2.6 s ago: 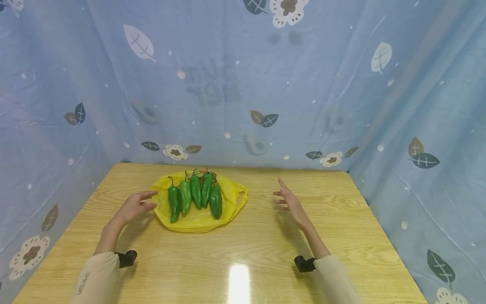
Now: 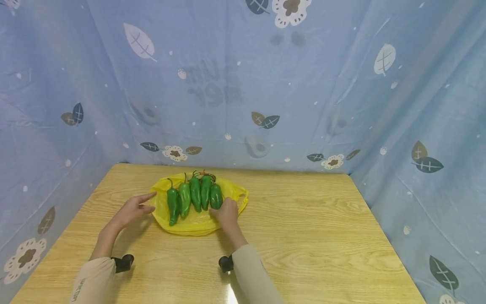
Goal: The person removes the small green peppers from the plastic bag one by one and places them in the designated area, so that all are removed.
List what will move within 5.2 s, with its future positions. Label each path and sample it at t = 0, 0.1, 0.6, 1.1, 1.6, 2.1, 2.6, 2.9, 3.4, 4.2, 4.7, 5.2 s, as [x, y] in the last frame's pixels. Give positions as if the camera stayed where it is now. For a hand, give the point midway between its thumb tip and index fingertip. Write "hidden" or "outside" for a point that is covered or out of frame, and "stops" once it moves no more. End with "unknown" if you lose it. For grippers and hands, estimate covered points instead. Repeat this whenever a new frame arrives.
small green pepper: [216, 198] [216, 198] [217, 199] [222, 187] [234, 181] [251, 179] [259, 179] [259, 178] [256, 183] [253, 192] stops
right hand: [216, 212] [216, 211] [221, 209] [223, 202] [236, 196] [252, 193] [260, 193] [260, 192] [257, 196] [253, 204] stops

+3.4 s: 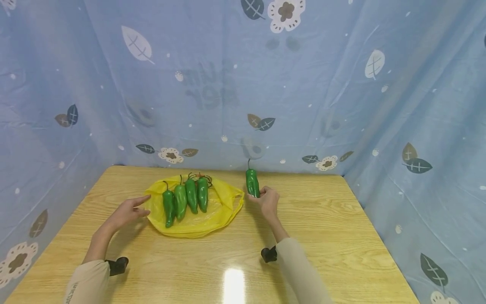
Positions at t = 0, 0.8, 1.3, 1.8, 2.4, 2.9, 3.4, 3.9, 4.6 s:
small green pepper: [252, 183] [249, 192] stops
right hand: [253, 197] [249, 205] [250, 204] [252, 203] [259, 195] [256, 195] [250, 199] [241, 201] [215, 205]

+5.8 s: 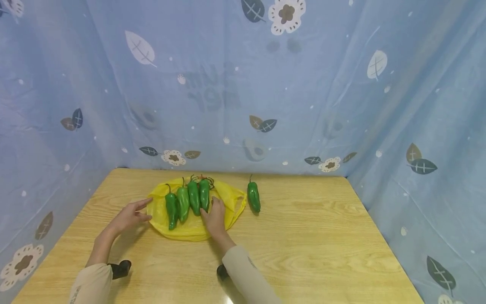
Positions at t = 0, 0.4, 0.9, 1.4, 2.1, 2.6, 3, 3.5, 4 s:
small green pepper: [204, 195] [205, 194] [205, 195] [206, 195] [206, 194] [205, 194] [205, 195] [219, 189] [242, 183]
right hand: [206, 204] [204, 205] [207, 200] [204, 207] [204, 206] [205, 206] [204, 205] [221, 202] [244, 195]

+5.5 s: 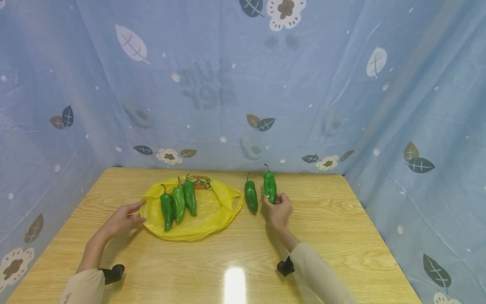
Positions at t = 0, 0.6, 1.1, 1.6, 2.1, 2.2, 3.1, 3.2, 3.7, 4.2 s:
small green pepper: [270, 187] [266, 192] [265, 194] stops
right hand: [271, 198] [267, 202] [266, 205] [265, 209] [267, 206] [266, 204] [268, 188] [266, 189] [253, 195] [238, 203]

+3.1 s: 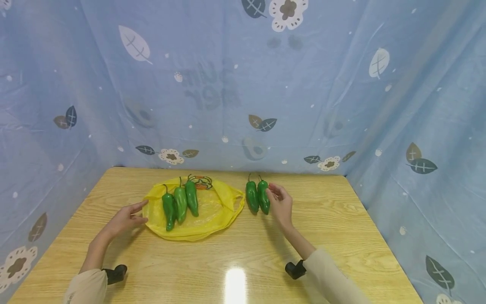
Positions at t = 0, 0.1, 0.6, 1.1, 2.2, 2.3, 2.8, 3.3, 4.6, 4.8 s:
right hand: [270, 188] [268, 189] [254, 195] [240, 203] [211, 219] [208, 219] [201, 214] [202, 205] [194, 205] [194, 206]

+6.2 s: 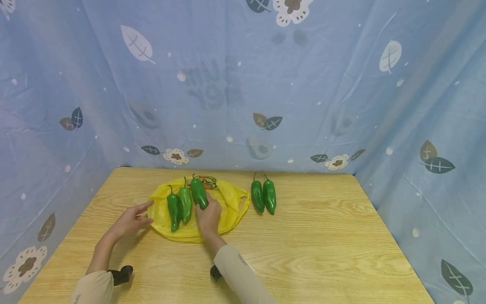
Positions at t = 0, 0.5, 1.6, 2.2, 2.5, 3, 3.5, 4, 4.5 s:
small green pepper: [199, 193] [200, 193] [207, 193] [214, 196] [219, 200] [236, 201] [251, 196] [270, 190] [285, 189]
right hand: [201, 199] [199, 199] [207, 202] [217, 207] [222, 211] [239, 212] [254, 207] [273, 200] [287, 198]

